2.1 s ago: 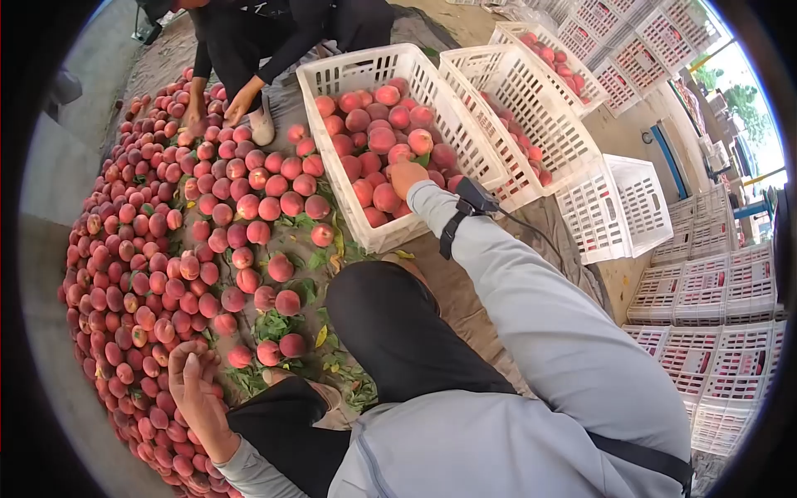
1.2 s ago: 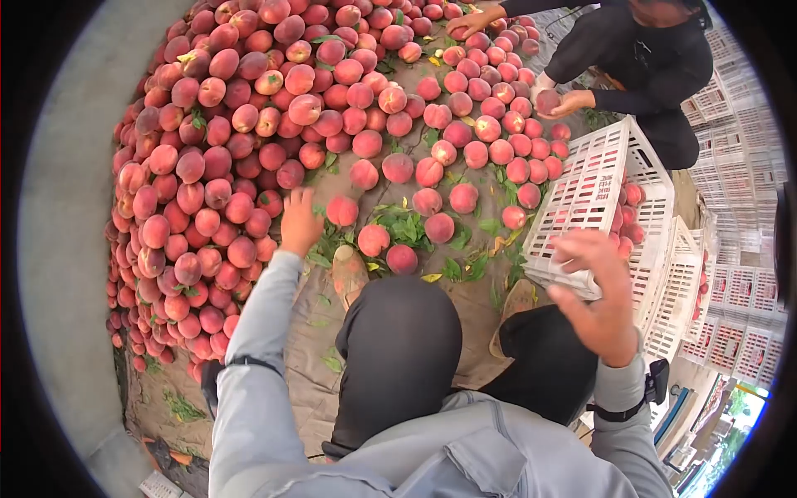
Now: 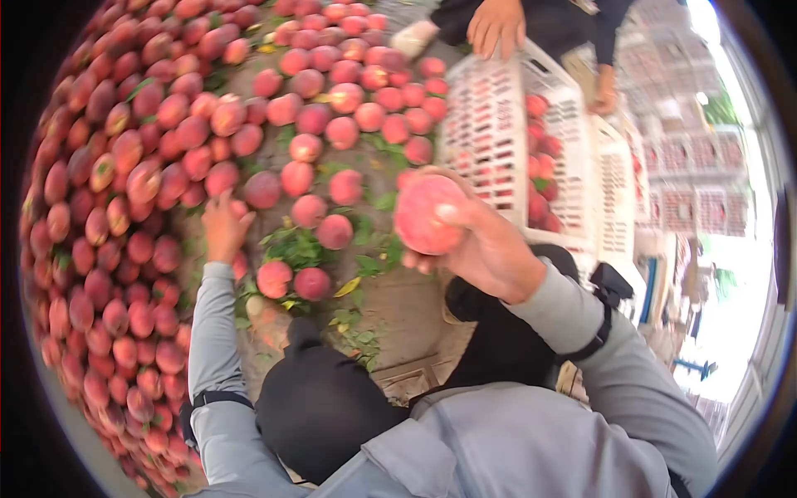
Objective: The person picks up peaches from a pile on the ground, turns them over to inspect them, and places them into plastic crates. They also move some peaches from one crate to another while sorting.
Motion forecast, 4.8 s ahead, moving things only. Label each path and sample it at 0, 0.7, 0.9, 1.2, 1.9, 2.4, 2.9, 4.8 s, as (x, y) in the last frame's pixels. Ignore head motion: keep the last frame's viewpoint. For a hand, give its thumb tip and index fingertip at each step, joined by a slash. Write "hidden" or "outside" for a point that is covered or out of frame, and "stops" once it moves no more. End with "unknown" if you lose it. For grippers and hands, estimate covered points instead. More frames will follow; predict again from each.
pink-red peach: (430, 214) (484, 259) (508, 249) (579, 282) (583, 206) (582, 183) hidden hidden
large pink peach: hidden (335, 219) (384, 227) (527, 312) (564, 240) (549, 270) (535, 247) hidden
left hand: (247, 217)/(228, 189) (271, 183)/(333, 162) (333, 245)/(365, 154) (575, 321)/(540, 221) (598, 240)/(558, 176) (591, 267)/(542, 199) (545, 264)/(533, 188) (184, 249)/(165, 218)
right hand: (444, 206)/(421, 177) (496, 221)/(472, 202) (531, 204)/(488, 189) (601, 282)/(571, 231) (568, 325)/(581, 196) (600, 164)/(587, 168) (581, 167)/(562, 151) (470, 284)/(445, 252)

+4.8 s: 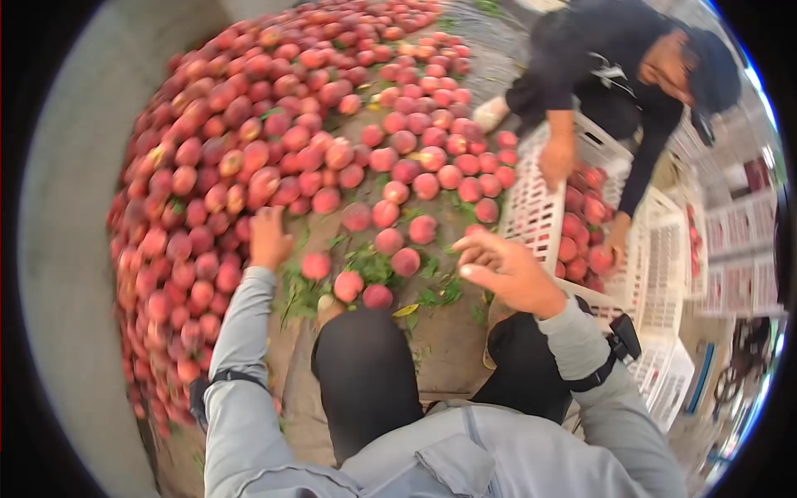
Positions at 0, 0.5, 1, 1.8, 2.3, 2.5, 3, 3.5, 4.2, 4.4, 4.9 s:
pink peach with pale patch: hidden hidden hidden (471, 245) (474, 239) (474, 238) (469, 235) (482, 232) (477, 256) (469, 260) (478, 255)
dusky red and yellow peach: hidden hidden hidden hidden hidden hidden hidden hidden (278, 259) (317, 265) (297, 230)
bright red peach: hidden hidden hidden hidden hidden hidden hidden hidden (303, 255) (303, 252) (333, 226)

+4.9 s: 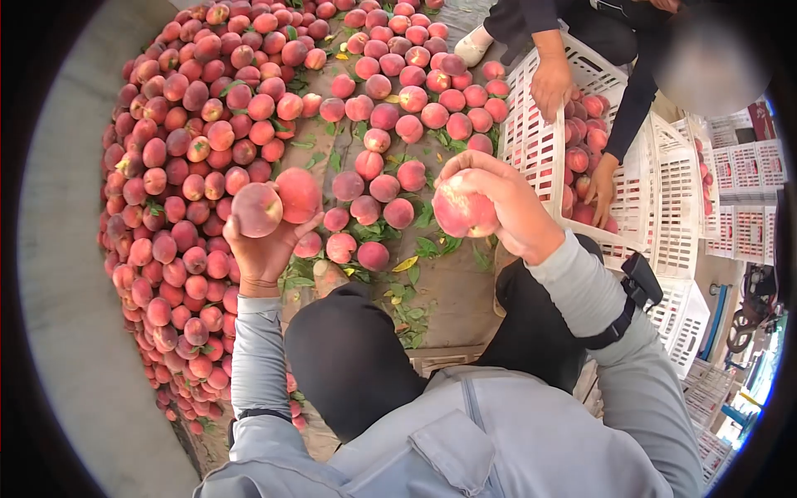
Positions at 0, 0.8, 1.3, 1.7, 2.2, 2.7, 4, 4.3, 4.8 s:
pink peach with pale patch: (464, 207) (545, 191) (595, 192) hidden hidden hidden hidden hidden hidden
dusky red and yellow peach: (257, 209) (452, 233) (494, 177) (515, 202) (568, 200) hidden hidden hidden hidden
bright red peach: (296, 194) (493, 220) (515, 200) (525, 196) (539, 190) (522, 187) (574, 173) (575, 168) hidden
left hand: (231, 215)/(273, 181) (426, 254)/(461, 151) (483, 155)/(503, 145) (496, 168)/(486, 147) (540, 185)/(530, 146) (535, 203)/(504, 136) (492, 220)/(484, 195) (490, 228)/(488, 207) (478, 222)/(478, 203)
right hand: (460, 179)/(448, 178) (569, 159)/(547, 155) (600, 170)/(595, 171) (520, 250)/(538, 183) (584, 170)/(561, 166) (620, 188)/(618, 193) (574, 177)/(583, 161) (572, 171)/(581, 158) (569, 183)/(565, 160)

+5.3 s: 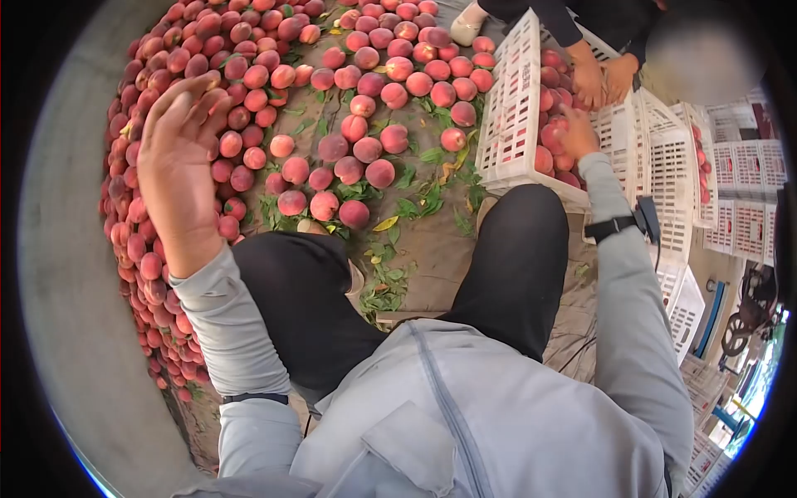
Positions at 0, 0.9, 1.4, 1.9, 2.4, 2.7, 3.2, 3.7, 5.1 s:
dusky fuzzy peach: (333, 147) (334, 145) (328, 120) (371, 109) (415, 101) (411, 111) (407, 95) (414, 80) (380, 86)
dark crimson peach: (354, 213) (354, 213) (354, 213) (354, 213) (355, 214) (342, 200) (315, 174) (209, 120) (266, 96)
left hand: (188, 100)/(210, 82) (328, 157)/(327, 133) (323, 110)/(328, 104) (355, 101)/(371, 78) (357, 217)/(372, 195) (346, 229)/(368, 212) (331, 176)/(325, 158) (210, 116)/(227, 76) (299, 85)/(317, 54)
right hand: (555, 127)/(558, 104) (362, 168)/(346, 142) (375, 117)/(376, 110) (369, 108)/(370, 102) (421, 100)/(429, 86) (413, 114)/(429, 94) (412, 92)/(425, 80) (419, 73)/(427, 68) (372, 136)/(400, 47)

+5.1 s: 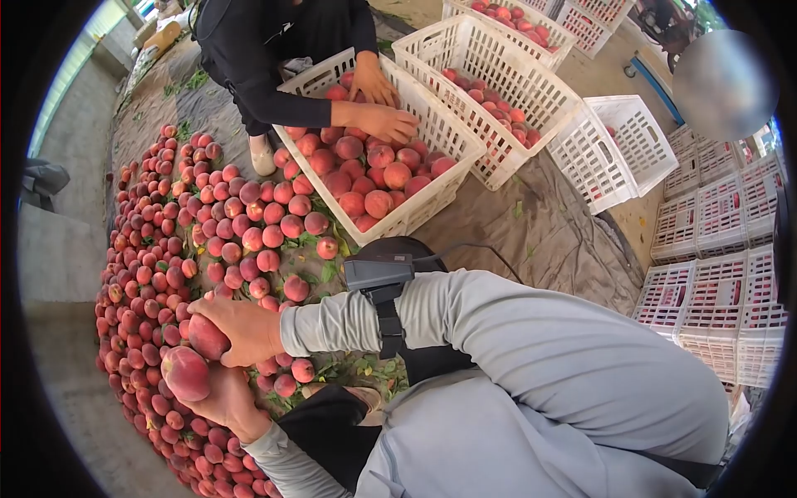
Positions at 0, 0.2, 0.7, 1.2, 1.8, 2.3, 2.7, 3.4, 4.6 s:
dusky fuzzy peach: (208, 334) (208, 333) (205, 318) (206, 318) (207, 337) (217, 323) (226, 312) (220, 309) hidden
dark crimson peach: (186, 372) (186, 372) (190, 371) (193, 369) (199, 361) (212, 361) (218, 289) (216, 283) (206, 273)
small red peach: hidden hidden hidden hidden hidden hidden (261, 384) (235, 368) hidden
left hand: (181, 375)/(176, 343) (174, 384)/(176, 343) (176, 384)/(184, 339) (176, 382)/(188, 337) (170, 375)/(180, 343) (180, 391)/(186, 369) (266, 397)/(258, 393) (226, 368)/(228, 361) (261, 309)/(239, 275)
right hand: (231, 359)/(193, 307) (229, 357)/(196, 306) (212, 349)/(207, 298) (211, 348)/(208, 295) (199, 357)/(194, 314) (209, 367)/(207, 352) (204, 285)/(216, 278) (202, 274)/(217, 272) (201, 287)/(195, 281)

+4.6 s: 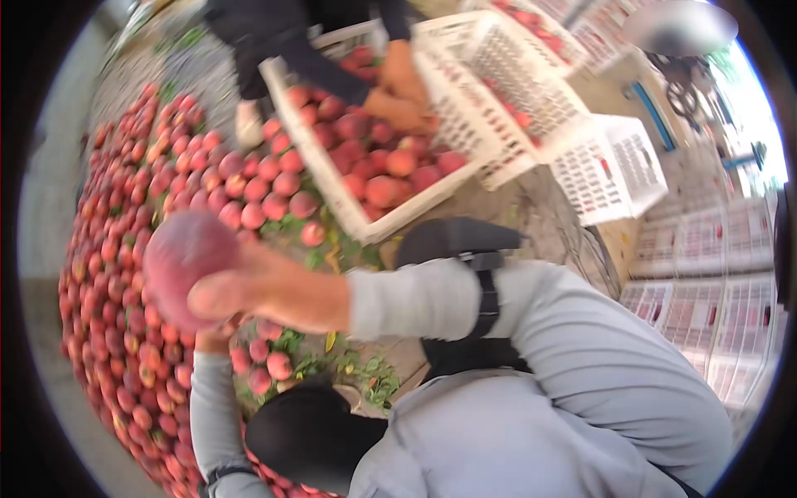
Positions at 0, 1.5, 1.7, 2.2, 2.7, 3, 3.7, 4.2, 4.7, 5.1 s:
dusky fuzzy peach: hidden (180, 265) (179, 252) (190, 228) (195, 224) (194, 222) hidden hidden hidden hidden
dark crimson peach: (196, 269) (194, 222) (192, 212) (204, 195) (211, 191) (211, 192) (214, 197) (216, 207) (232, 191) (253, 179)
red peach with yellow stem end: hidden hidden hidden (239, 279) (242, 263) (236, 245) hidden hidden hidden (179, 273)
left hand: (246, 303)/(221, 261) (234, 358)/(233, 353) (230, 322)/(223, 314) (246, 286)/(231, 273) (250, 265)/(237, 256) (224, 232)/(234, 231) (262, 253)/(253, 246) (223, 233)/(222, 226) (235, 224)/(243, 200) (179, 296)/(175, 276)
right hand: (196, 297)/(180, 279) (189, 203)/(183, 210) (184, 191)/(186, 198) (196, 177)/(202, 188) (204, 169)/(210, 181) (204, 171)/(210, 184) (202, 192)/(206, 216) (202, 206)/(204, 211) (229, 202)/(210, 193) (254, 174)/(225, 190)

